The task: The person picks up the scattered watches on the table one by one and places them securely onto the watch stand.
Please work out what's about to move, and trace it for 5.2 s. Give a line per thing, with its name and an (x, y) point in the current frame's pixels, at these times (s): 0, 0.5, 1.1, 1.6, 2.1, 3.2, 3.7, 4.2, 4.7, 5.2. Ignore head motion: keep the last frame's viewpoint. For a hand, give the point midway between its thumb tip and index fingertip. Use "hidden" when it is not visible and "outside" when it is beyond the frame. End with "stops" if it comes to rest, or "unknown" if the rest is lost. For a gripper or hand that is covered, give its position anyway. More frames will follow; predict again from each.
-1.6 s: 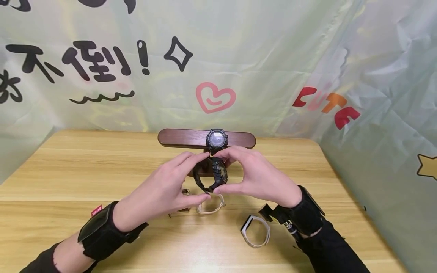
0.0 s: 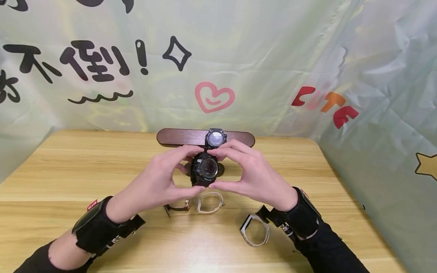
black digital sports watch: (206, 168) (206, 178) (202, 197) (197, 211) (197, 191) (204, 154) (196, 161) (194, 160) (191, 158) (167, 140)
left hand: (208, 171) (206, 180) (199, 198) (192, 203) (191, 175) (200, 159) (202, 161) (200, 161) (194, 159) (171, 141)
right hand: (213, 172) (219, 170) (217, 192) (215, 208) (219, 198) (218, 175) (210, 179) (206, 179) (209, 174) (232, 153)

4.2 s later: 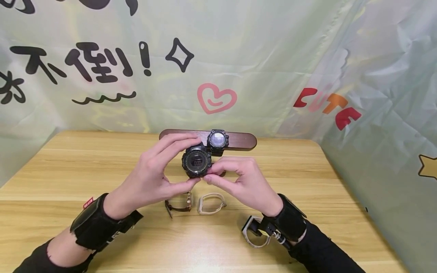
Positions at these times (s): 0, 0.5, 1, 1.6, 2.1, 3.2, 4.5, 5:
black digital sports watch: (197, 161) (193, 158) (170, 140) (149, 132) (147, 133) (160, 138) (181, 139) (188, 139)
left hand: (202, 161) (196, 159) (174, 141) (153, 135) (152, 136) (165, 141) (185, 143) (193, 144)
right hand: (208, 179) (211, 175) (234, 154) (254, 141) stops

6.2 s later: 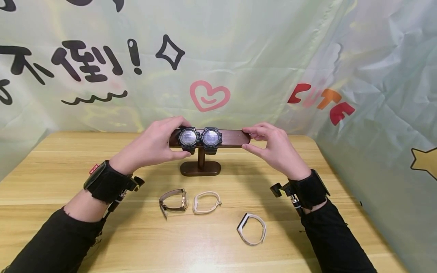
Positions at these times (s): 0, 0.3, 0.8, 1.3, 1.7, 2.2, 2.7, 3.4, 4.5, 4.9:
left hand: (193, 143) (194, 143) (193, 142) (190, 140) (187, 150) (185, 174) (184, 184) (186, 196) (185, 206) (182, 204)
right hand: (247, 140) (247, 140) (247, 141) (247, 141) (248, 141) (243, 151) (232, 169) (219, 190) (210, 209) (210, 208)

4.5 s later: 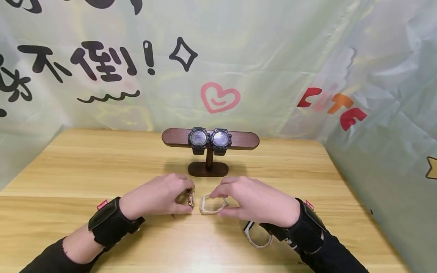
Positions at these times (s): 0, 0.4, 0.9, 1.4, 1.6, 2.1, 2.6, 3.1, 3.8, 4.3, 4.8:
white-faced analog watch with brown strap: (188, 198) (187, 197) (187, 192) (189, 187) (190, 184) (197, 175) (201, 172) (204, 174) (204, 177) stops
left hand: (193, 206) (190, 204) (193, 195) (195, 189) (197, 185) (200, 175) (201, 176) (203, 178) stops
right hand: (218, 209) (218, 208) (218, 208) (218, 208) (218, 205) (216, 185) (213, 175) (210, 178) stops

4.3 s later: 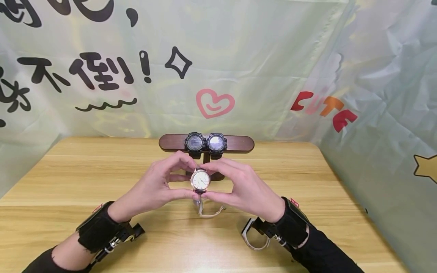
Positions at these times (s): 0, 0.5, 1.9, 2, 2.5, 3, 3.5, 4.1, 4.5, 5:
white-faced analog watch with brown strap: (200, 180) (202, 179) (234, 153) (237, 152) (247, 146) (257, 141) (264, 138) (266, 137) (264, 139) (255, 141)
left hand: (200, 185) (200, 183) (167, 146) stops
right hand: (204, 184) (207, 183) (239, 158) (241, 157) (252, 151) (262, 146) (269, 142) (271, 140) (268, 142) (261, 144)

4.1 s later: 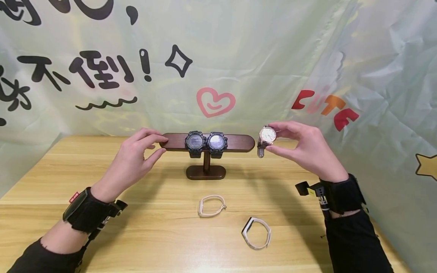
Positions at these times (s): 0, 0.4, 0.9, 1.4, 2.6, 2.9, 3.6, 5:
white-faced analog watch with brown strap: (267, 136) (265, 138) (256, 140) (252, 142) (244, 142) (241, 141) (238, 141) (234, 141)
right hand: (272, 139) (269, 141) (261, 143) (257, 144) (250, 144) (246, 144) (243, 144) (239, 144)

